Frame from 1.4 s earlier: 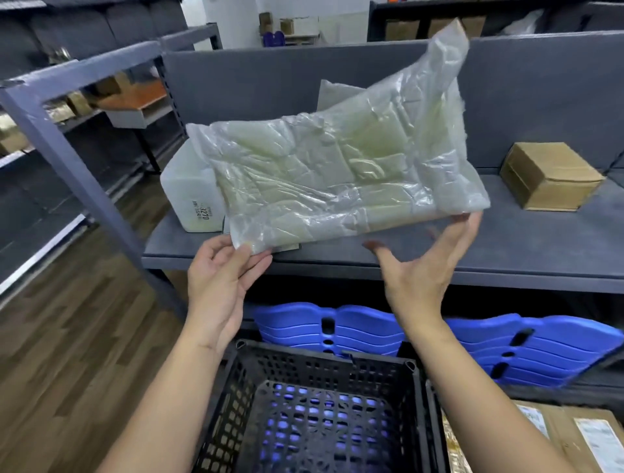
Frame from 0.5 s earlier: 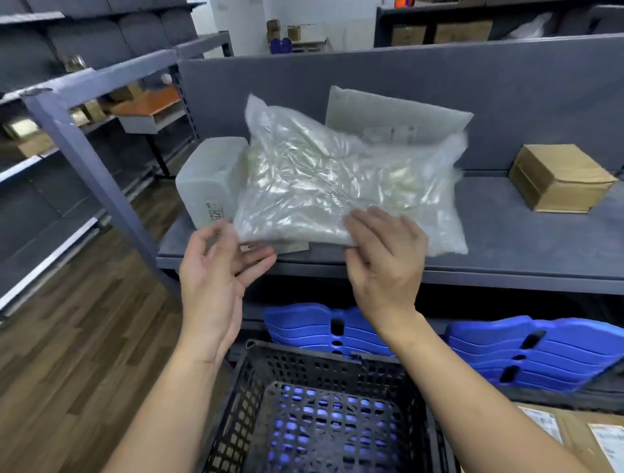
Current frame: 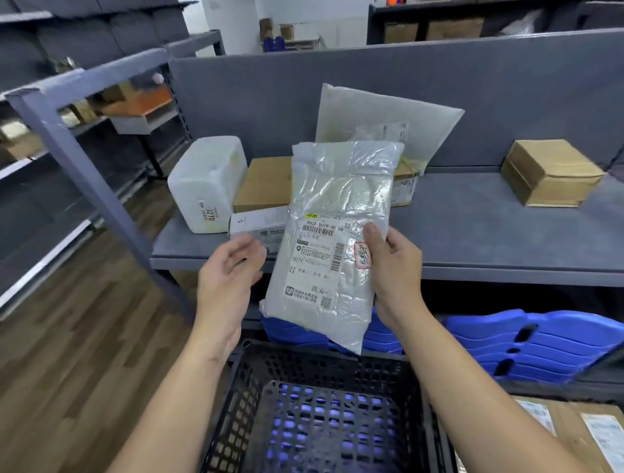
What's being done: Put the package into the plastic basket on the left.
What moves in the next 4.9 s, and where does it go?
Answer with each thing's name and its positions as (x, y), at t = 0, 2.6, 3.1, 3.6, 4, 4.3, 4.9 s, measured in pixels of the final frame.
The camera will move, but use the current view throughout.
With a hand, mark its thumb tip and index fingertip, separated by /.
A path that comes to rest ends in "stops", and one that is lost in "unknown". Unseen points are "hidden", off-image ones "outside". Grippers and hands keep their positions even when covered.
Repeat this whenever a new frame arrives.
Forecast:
crinkled white plastic mailer bag: (331, 242) (385, 231) (386, 228) (380, 247) (305, 251) (295, 254) (325, 300)
left hand: (259, 250)/(253, 237) (373, 336)/(342, 288) (356, 327)/(331, 293) (337, 333)/(323, 313) (296, 359)/(293, 350) (297, 334)/(308, 332) (306, 320)/(281, 269)

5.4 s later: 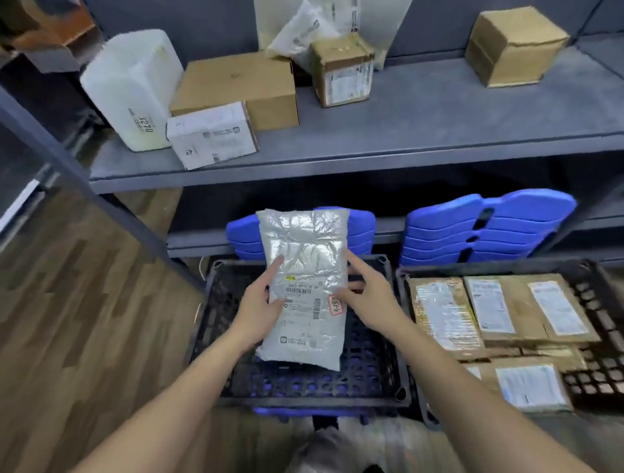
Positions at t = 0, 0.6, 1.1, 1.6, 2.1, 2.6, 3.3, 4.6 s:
crinkled white plastic mailer bag: (304, 288) (271, 340) (267, 347) (267, 353) (268, 351) (267, 351) (269, 311) (269, 311)
large flat bubble mailer: (336, 19) (336, 19) (336, 19) (336, 19) (336, 19) (336, 19) (336, 19) (329, 1)
left hand: (286, 298)/(283, 254) (260, 359)/(247, 314) (253, 360)/(264, 309) (258, 368)/(265, 314) (255, 360)/(270, 306) (260, 337)/(272, 307) (265, 302)/(265, 286) (299, 168)/(294, 150)
right hand: (335, 291)/(341, 246) (282, 350)/(289, 308) (277, 360)/(283, 323) (273, 358)/(274, 308) (270, 385)/(262, 346) (268, 388)/(259, 386) (285, 297)/(313, 291) outside

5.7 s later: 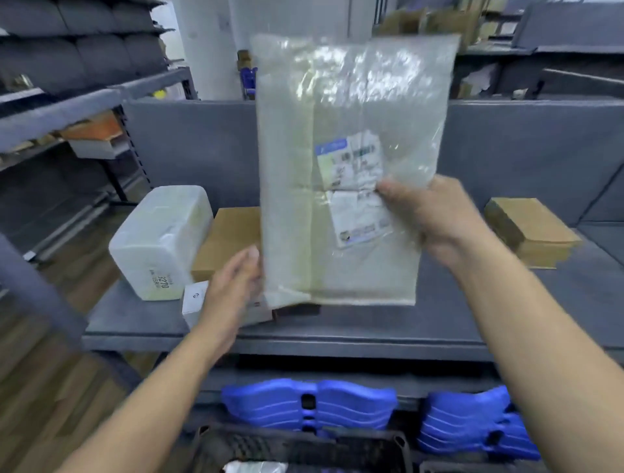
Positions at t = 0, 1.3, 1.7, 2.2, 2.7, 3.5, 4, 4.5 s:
large flat bubble mailer: (349, 174) (248, 339) (228, 354) (236, 376) (288, 356) (259, 344) (267, 331) (250, 407)
left hand: (264, 245)/(271, 251) (195, 345)/(209, 322) (173, 352)/(197, 333) (178, 359)/(201, 345) (222, 344)/(238, 326) (193, 353)/(209, 337) (196, 341)/(211, 323) (168, 287)/(165, 254)
right hand: (377, 190)/(376, 183) (302, 320)/(297, 318) (299, 338)/(289, 338) (290, 370)/(289, 356) (326, 367)/(323, 344) (324, 363)/(317, 351) (323, 424)/(323, 393) outside/(335, 430)

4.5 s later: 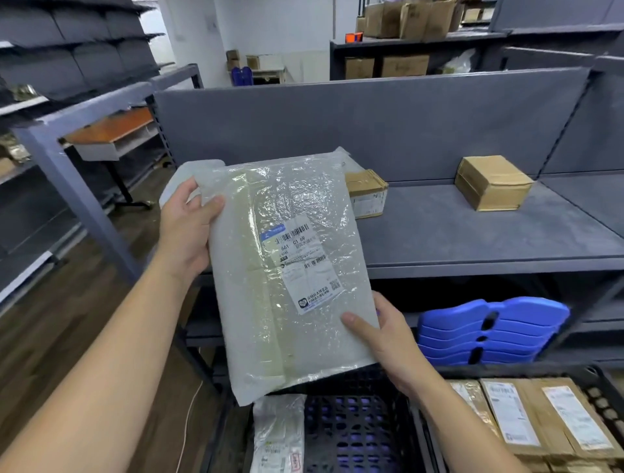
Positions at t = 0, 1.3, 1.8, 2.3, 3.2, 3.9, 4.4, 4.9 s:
large flat bubble mailer: (288, 273) (322, 227) (308, 236) (352, 222) (315, 222) (312, 268) (308, 208) (302, 212)
left hand: (225, 203)/(221, 181) (268, 216)/(268, 206) (267, 198)/(265, 188) (257, 179)/(257, 166) (267, 253)/(253, 234) (227, 248)/(235, 225) (220, 229)/(209, 221) (292, 244)/(287, 234)
right hand: (339, 317)/(344, 296) (350, 279)/(328, 277) (370, 314)/(358, 263) (358, 275)/(346, 266) (390, 244)/(382, 234) (386, 239)/(394, 221) (381, 244)/(388, 249) (353, 280)/(354, 287)

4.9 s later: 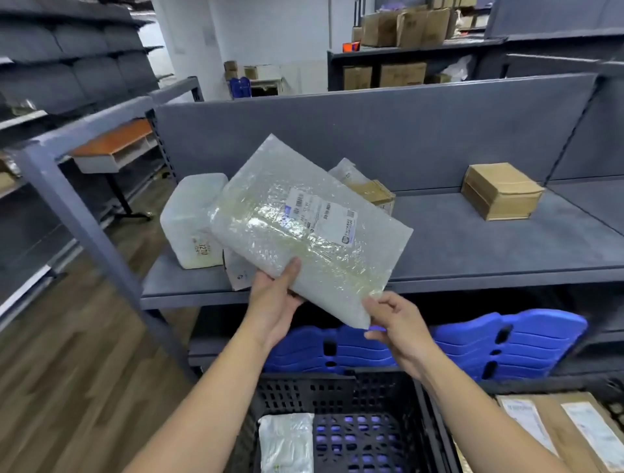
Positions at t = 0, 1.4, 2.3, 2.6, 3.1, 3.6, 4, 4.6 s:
large flat bubble mailer: (310, 229) (371, 434) (368, 461) (365, 470) (365, 470) (366, 470) (361, 460) (361, 460)
left hand: (301, 263)/(295, 252) outside/(330, 399) outside/(337, 427) outside/(347, 436) outside/(354, 452) outside/(347, 447) (342, 432)/(327, 404) (296, 384)/(285, 345)
right hand: (366, 299)/(367, 306) (379, 469)/(392, 388) outside/(379, 428) outside/(365, 439) outside/(369, 454) outside/(362, 454) (352, 447)/(363, 427) (334, 394)/(343, 356)

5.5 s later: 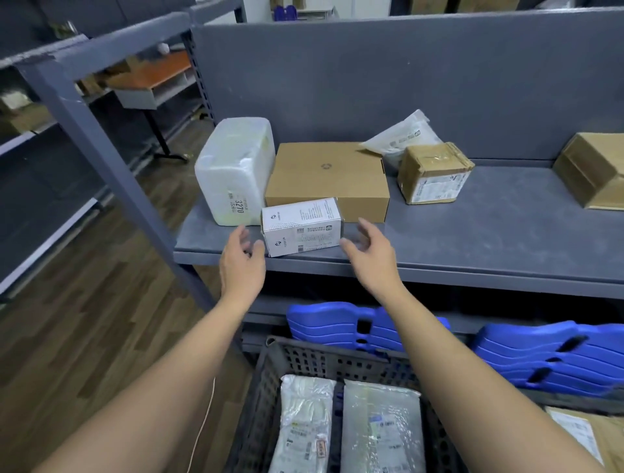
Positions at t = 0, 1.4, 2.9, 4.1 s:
white foam box: (235, 171) (218, 129) (313, 148) (305, 146)
left hand: (257, 241)/(243, 226) (243, 153)/(168, 130) (268, 133)/(307, 156) (177, 124)/(251, 135)
right hand: (340, 242)/(358, 221) (292, 196)/(295, 190) (378, 132)/(332, 142) (361, 180)/(372, 142)

